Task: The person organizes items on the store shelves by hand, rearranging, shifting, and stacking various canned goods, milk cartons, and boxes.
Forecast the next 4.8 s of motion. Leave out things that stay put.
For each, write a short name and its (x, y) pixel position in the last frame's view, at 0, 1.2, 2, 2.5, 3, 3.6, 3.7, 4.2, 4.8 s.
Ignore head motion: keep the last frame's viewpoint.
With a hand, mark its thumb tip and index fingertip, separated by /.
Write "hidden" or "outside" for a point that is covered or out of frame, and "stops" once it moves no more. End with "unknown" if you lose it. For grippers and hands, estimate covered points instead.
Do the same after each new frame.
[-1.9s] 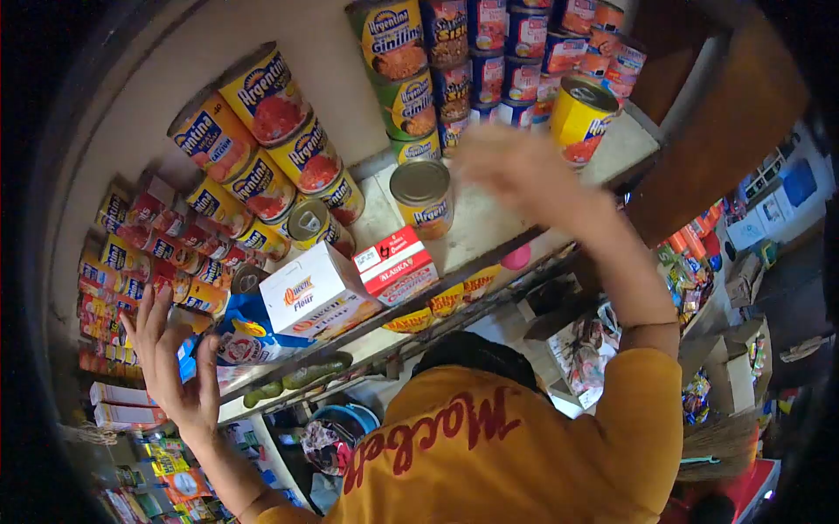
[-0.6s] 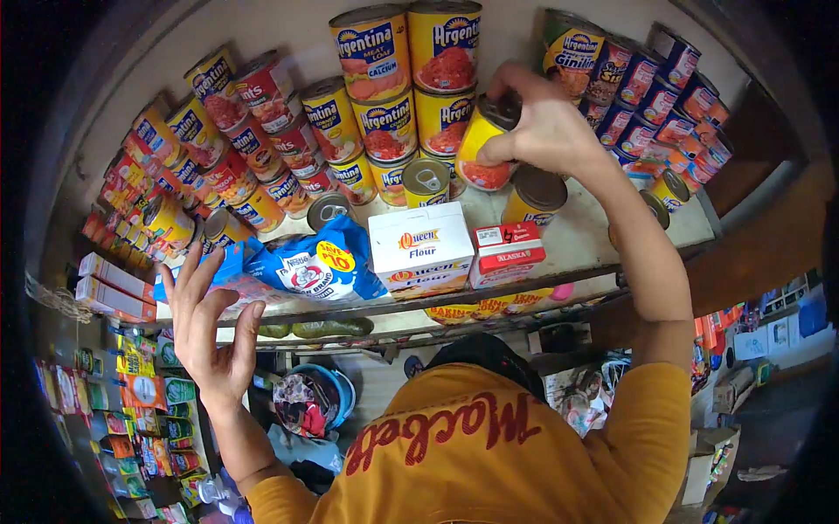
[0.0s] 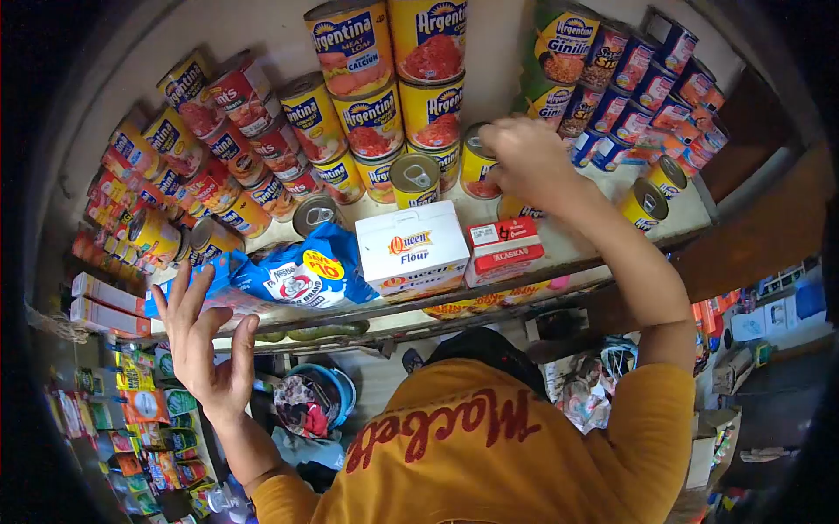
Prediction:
yellow Argentina corned beef can: (666, 177) (665, 177) (491, 110) (485, 105) (492, 103) stops
left hand: (244, 315)/(226, 318) (298, 354)/(276, 360) (274, 362)/(257, 358) (272, 346)/(255, 349) (269, 352)/(254, 352) (275, 351)/(257, 351) (274, 352)/(254, 349) (271, 350)/(254, 348) (280, 346)/(262, 341)
right hand: (500, 169)/(493, 149) (662, 198)/(661, 156) (497, 128)/(500, 78) (498, 142)/(481, 70) (570, 71)/(597, 10) (586, 35)/(583, 16) (593, 27)/(588, 16) (578, 46)/(580, 12) (570, 75)/(578, 13)

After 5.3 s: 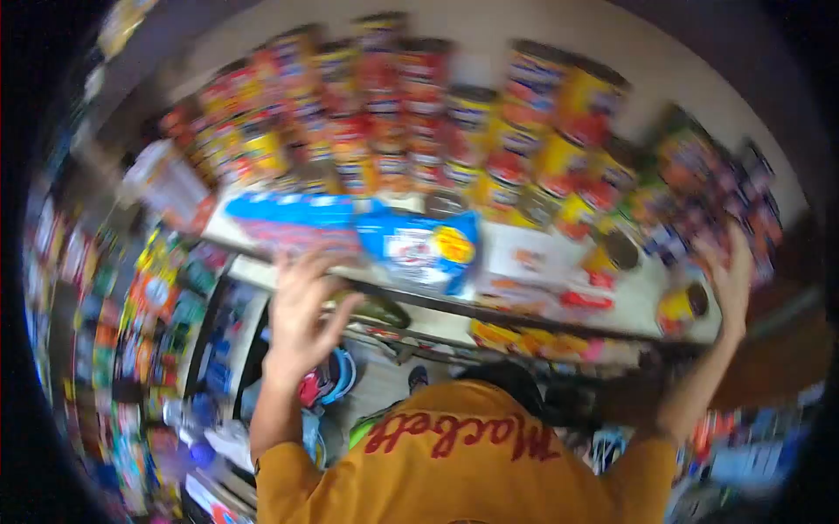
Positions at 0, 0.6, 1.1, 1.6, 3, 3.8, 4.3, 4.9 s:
yellow Argentina corned beef can: (682, 307) (692, 302) (659, 156) (647, 127) (640, 131) stops
wide yellow-orange fruit can: (612, 254) (612, 254) (612, 254) (612, 254) (614, 255) (541, 226) (389, 186) (585, 182)
left hand: (353, 299)/(343, 288) (384, 272)/(375, 270) (594, 228)/(601, 211) (615, 177)/(625, 164) (600, 241)/(608, 190) (505, 268)/(503, 182) (369, 234)/(331, 141) (386, 263)/(369, 173)
right hand: (703, 243)/(722, 214) (677, 320)/(701, 269) (654, 175)/(666, 110) (643, 134)/(641, 80) (610, 280)/(617, 237) (523, 269)/(510, 191) (397, 235)/(326, 171) (570, 215)/(646, 141)

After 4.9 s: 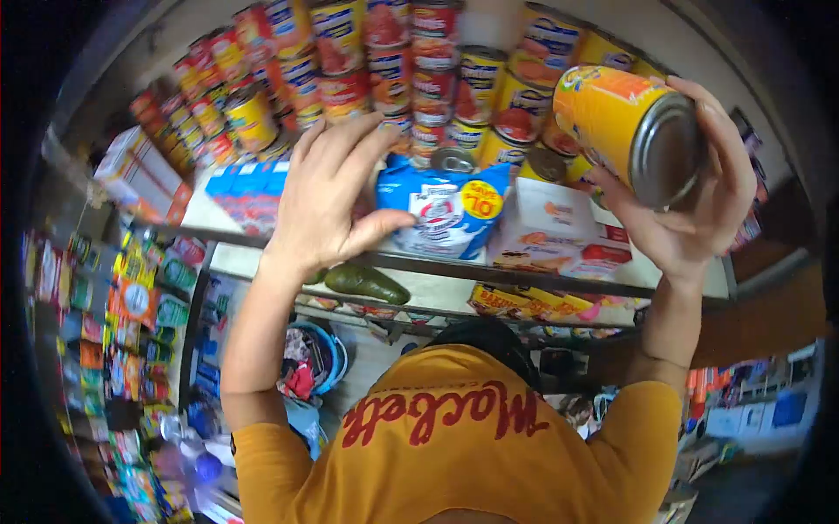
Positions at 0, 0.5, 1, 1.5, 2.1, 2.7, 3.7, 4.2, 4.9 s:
wide yellow-orange fruit can: (629, 134) (652, 234) (638, 254) stops
white Queen flour box: (545, 225) (545, 225) (545, 225) (545, 225) (545, 225) (545, 225) (546, 232) (636, 245) (667, 251)
red and white Alaska creamer carton: (603, 252) (603, 252) (603, 252) (603, 252) (603, 252) (603, 252) (603, 252) (663, 261) (677, 268)
left hand: (413, 225)/(390, 126) (503, 248)/(519, 179) (484, 248)/(492, 165) (499, 268)/(525, 221) (648, 343)/(670, 326) (621, 285)/(667, 234) (549, 261)/(590, 183) (656, 270)/(667, 202) (670, 276)/(685, 228)
right hand: (616, 164)/(706, 99) (649, 244)/(671, 196) (648, 267)/(658, 219) (696, 221)/(698, 208) (749, 182)/(764, 178) (698, 246)/(706, 199) (646, 285)/(649, 229) (667, 269)/(669, 224) (677, 285)/(678, 231)

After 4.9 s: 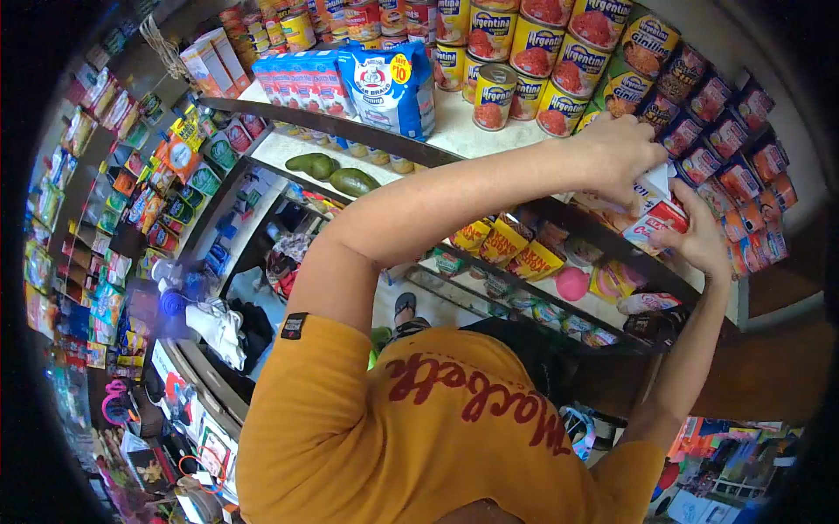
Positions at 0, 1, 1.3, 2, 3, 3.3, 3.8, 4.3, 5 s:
white Queen flour box: (636, 186) (633, 192) (631, 189) (583, 185) (302, 173) (261, 143) (262, 137) (258, 137) hidden
red and white Alaska creamer carton: (657, 225) (656, 228) (646, 223) (648, 221) (325, 185) (284, 160) (274, 144) (262, 145) hidden
left hand: (632, 210)/(656, 158) (621, 197)/(638, 154) (616, 204)/(637, 158) (519, 194)/(557, 138) (286, 174)/(299, 149) (265, 156)/(260, 129) (255, 139)/(259, 121) (253, 139)/(260, 128) (241, 98)/(232, 89)
right hand: (651, 241)/(663, 182) (645, 229)/(663, 150) (631, 228)/(658, 150) (641, 229)/(660, 157) (337, 185)/(322, 168) (289, 160)/(282, 142) (273, 145)/(281, 129) (261, 151)/(263, 135) (256, 161)/(250, 148)

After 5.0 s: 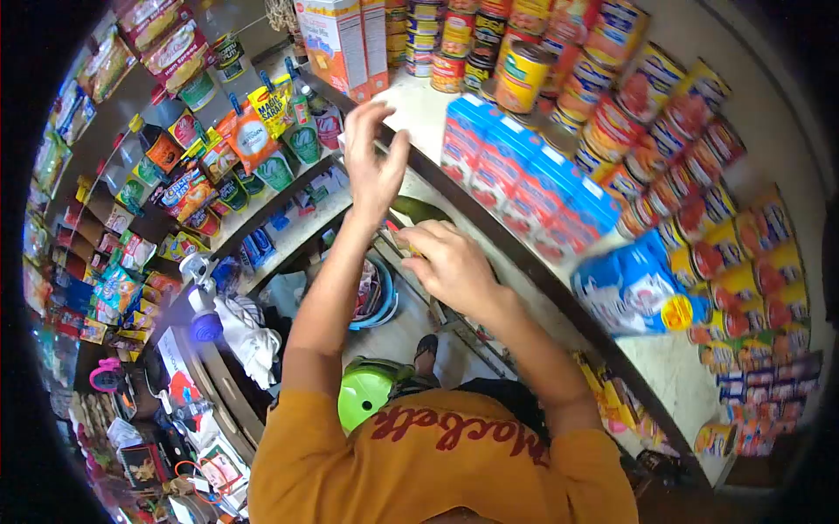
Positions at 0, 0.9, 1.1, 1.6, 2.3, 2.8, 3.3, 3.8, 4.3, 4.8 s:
blue Dutch Mill carton multipack: (524, 177) (454, 171) (397, 214) (381, 275) (379, 251) (418, 210) (414, 207) stops
blue Bear Brand milk pouch: (636, 288) (636, 288) (636, 288) (636, 288) (636, 288) (636, 288) (636, 288) (636, 288) (631, 297) (484, 347)
long green avocado: hidden (480, 274) (486, 290) (508, 296) stops
green avocado with a curved neck: (419, 210) (419, 210) (419, 210) (419, 210) (417, 213) (441, 224) (469, 237) (476, 242) stops
left hand: (402, 137)/(391, 112) (435, 191)/(498, 150) (369, 230)/(421, 194) (377, 295)/(401, 268) (374, 263)/(392, 248) (413, 213)/(432, 206) (419, 202)/(429, 201) (429, 241)/(435, 216) (460, 302)/(458, 277) (482, 378)/(483, 322)
right hand: (410, 261)/(405, 238) (466, 279)/(476, 231) (465, 284)/(465, 243) (498, 302)/(496, 260) (417, 237)/(425, 200) (455, 234)/(460, 215) (461, 256)/(478, 232) (564, 334)/(577, 321) (646, 304)/(661, 266) (514, 377)/(526, 355)

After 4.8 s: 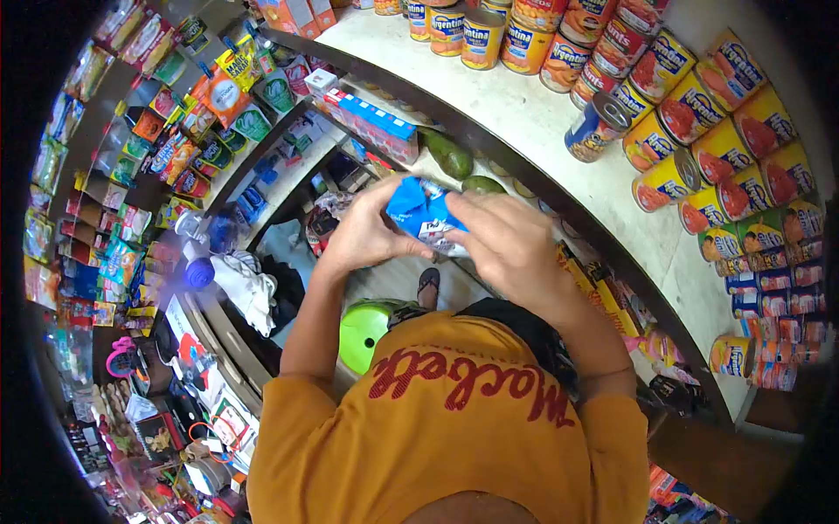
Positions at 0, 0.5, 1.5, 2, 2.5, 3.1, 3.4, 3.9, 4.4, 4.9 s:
blue Bear Brand milk pouch: (427, 215) (431, 164) (449, 169) (451, 171) (469, 191) (469, 191) (469, 191) (469, 191) (469, 191) hidden
long green avocado: (484, 187) (483, 197) (494, 197) (520, 229) (512, 208) stops
dark blue pull-tab can: (596, 127) (596, 127) (596, 127) (596, 127) (596, 127) (596, 127) (600, 134) (591, 147) stops
yellow Argentina can with pull-tab lid: (666, 181) (666, 181) (666, 181) (666, 181) (665, 183) (660, 182) (669, 195) stops
left hand: (432, 253)/(427, 193) (418, 178)/(415, 159) (437, 173)/(440, 149) (440, 165)/(429, 134) (613, 201)/(625, 173) (661, 224)/(665, 177) (643, 107)/(630, 90) (619, 147)/(618, 108) (644, 98)/(617, 84) (639, 99)/(617, 87)
right hand: (454, 236)/(456, 201) (480, 224)/(492, 176) (499, 205)/(504, 178) (489, 215)/(487, 189) (682, 208)/(693, 194) (668, 196)/(698, 181) (692, 190)/(707, 192) (702, 150)/(708, 137) (689, 62)/(682, 50) (692, 130)/(703, 109)

